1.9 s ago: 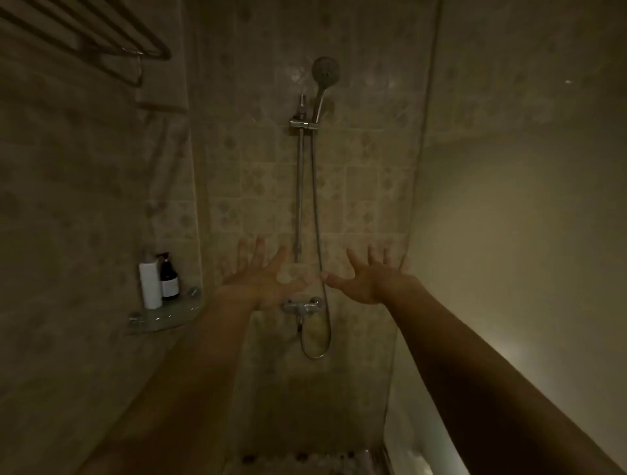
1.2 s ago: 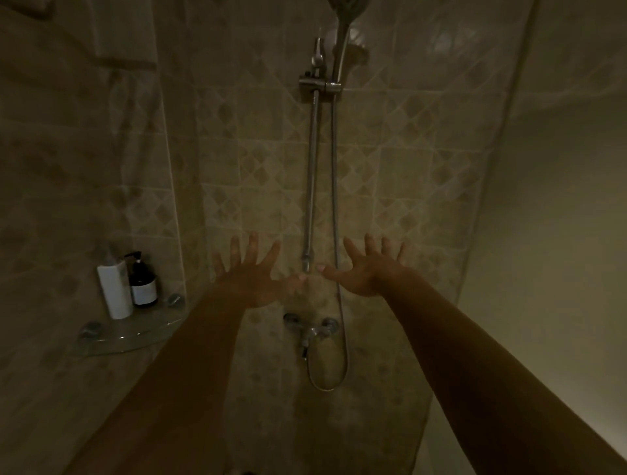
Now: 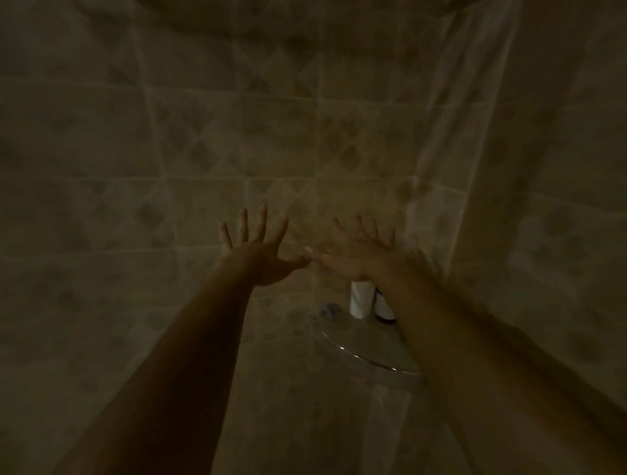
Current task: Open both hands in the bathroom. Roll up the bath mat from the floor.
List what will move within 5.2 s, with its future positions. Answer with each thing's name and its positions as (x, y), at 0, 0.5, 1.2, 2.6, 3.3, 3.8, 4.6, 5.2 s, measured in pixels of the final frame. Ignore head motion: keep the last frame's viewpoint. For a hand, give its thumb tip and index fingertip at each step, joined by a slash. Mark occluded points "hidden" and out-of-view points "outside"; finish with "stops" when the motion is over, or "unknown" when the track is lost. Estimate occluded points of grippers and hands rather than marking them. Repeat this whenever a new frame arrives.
left hand: (314, 257)/(286, 214) (120, 313)/(46, 280) unknown
right hand: (306, 249)/(333, 216) (118, 300)/(142, 250) unknown

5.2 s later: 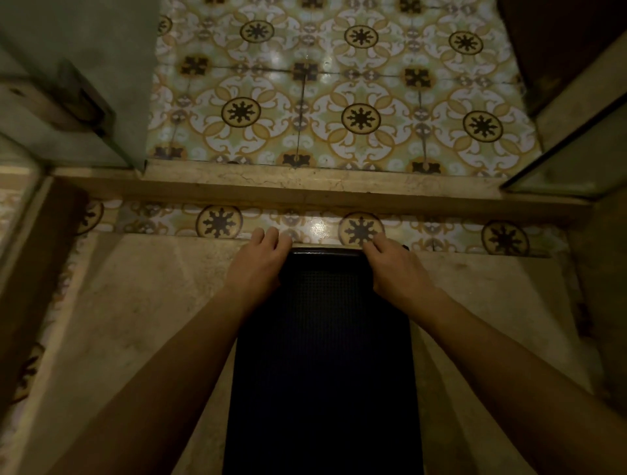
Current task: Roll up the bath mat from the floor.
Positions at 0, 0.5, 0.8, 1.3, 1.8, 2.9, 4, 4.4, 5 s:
black bath mat: (323, 362) (325, 370) (324, 373) (324, 378) (324, 380) (323, 386) (325, 388) stops
left hand: (272, 271)/(283, 241) (273, 274)/(281, 257) (274, 273)/(281, 258) (275, 277)/(282, 263) (274, 282)/(283, 265) (274, 282)/(279, 276) (273, 298)/(284, 281) (269, 299)/(282, 288) (271, 304)/(280, 294)
right hand: (381, 272)/(370, 253) (380, 271)/(368, 255) (379, 275)/(365, 253) (381, 282)/(368, 260) (377, 289)/(368, 271) (382, 284)/(373, 276) (378, 295)/(371, 280) (382, 297)/(373, 283) (379, 302)/(371, 292)

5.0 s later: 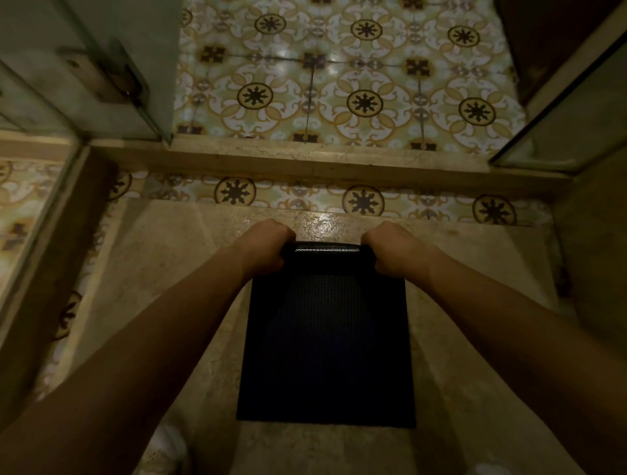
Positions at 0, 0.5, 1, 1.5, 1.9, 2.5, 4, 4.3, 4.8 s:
black bath mat: (328, 332) (328, 335) (327, 340) (327, 343) (327, 346) (328, 339) (333, 284) (333, 288) (333, 291)
left hand: (282, 256)/(290, 248) (283, 258)/(286, 252) (281, 267)/(290, 258) (278, 282)/(285, 269) (283, 279)/(286, 269) (288, 274)/(286, 261) (288, 241)/(283, 234) (292, 259)/(295, 234) (288, 264)/(296, 240)
right hand: (377, 257)/(371, 250) (378, 263)/(370, 249) (380, 272)/(371, 261) (379, 283)/(367, 264) (375, 287)/(363, 264) (381, 282)/(371, 271) (376, 251)/(372, 231) (376, 256)/(368, 244) (382, 260)/(373, 241)

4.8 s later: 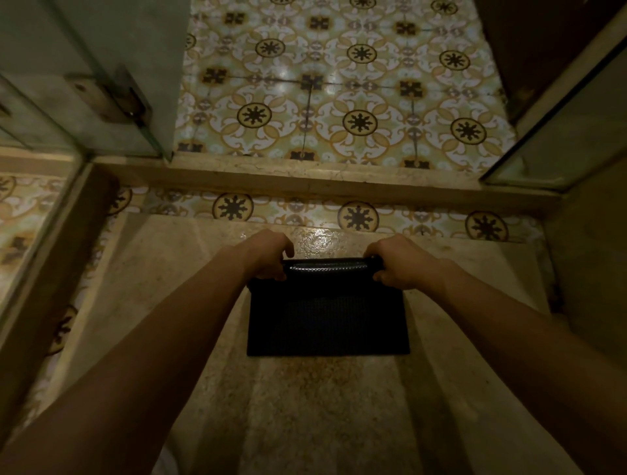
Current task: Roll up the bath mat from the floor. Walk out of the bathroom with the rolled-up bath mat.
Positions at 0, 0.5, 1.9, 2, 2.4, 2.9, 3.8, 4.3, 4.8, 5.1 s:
black bath mat: (327, 307) (328, 309) (330, 318) (329, 316) (330, 313) (330, 318) (335, 350) (396, 323) hidden hidden
left hand: (283, 279)/(291, 255) (278, 290)/(290, 266) (272, 313)/(289, 279) (273, 312)/(289, 278) (275, 296)/(289, 281) (277, 319)/(288, 290) (290, 383)/(287, 320) (181, 394)/(243, 289) unknown
right hand: (376, 275)/(367, 257) (380, 283)/(370, 262) (401, 306)/(387, 281) (402, 307)/(386, 280) (396, 305)/(388, 279) (397, 317)/(390, 283) (391, 358)/(386, 321) outside/(599, 320) unknown

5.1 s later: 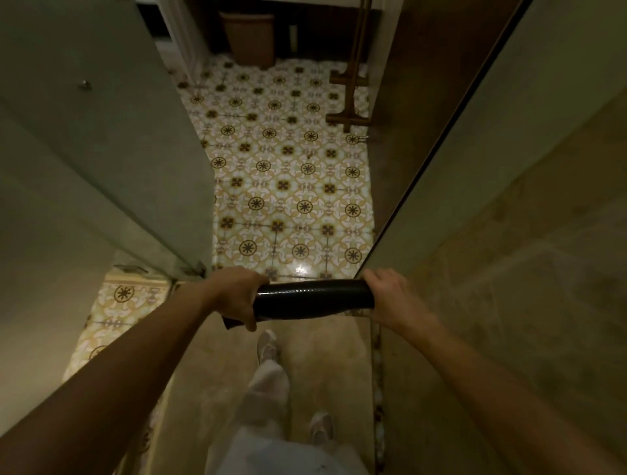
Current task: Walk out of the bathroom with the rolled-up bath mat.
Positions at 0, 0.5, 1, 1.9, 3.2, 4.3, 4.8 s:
black bath mat: (308, 300) (281, 189) (270, 124) (260, 31) outside outside outside
left hand: (255, 330)/(268, 296) (231, 187)/(244, 173) (228, 131)/(238, 117) (230, 37)/(231, 26) outside outside outside
right hand: (370, 307)/(365, 284) (323, 221)/(322, 193) (313, 138)/(311, 119) (294, 38)/(290, 27) outside outside outside

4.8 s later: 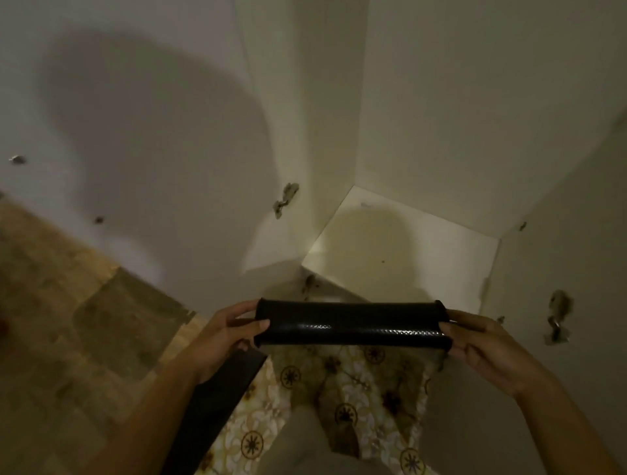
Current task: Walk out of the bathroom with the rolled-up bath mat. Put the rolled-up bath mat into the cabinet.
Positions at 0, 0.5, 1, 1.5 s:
black bath mat: (353, 324) (388, 230) (384, 192) (382, 200)
left hand: (268, 327)/(269, 305) (339, 211)/(335, 208) (356, 179)/(352, 184) (355, 187)/(350, 200)
right hand: (441, 337)/(431, 319) (449, 247)/(443, 247) (419, 201)/(418, 206) (413, 207)/(418, 216)

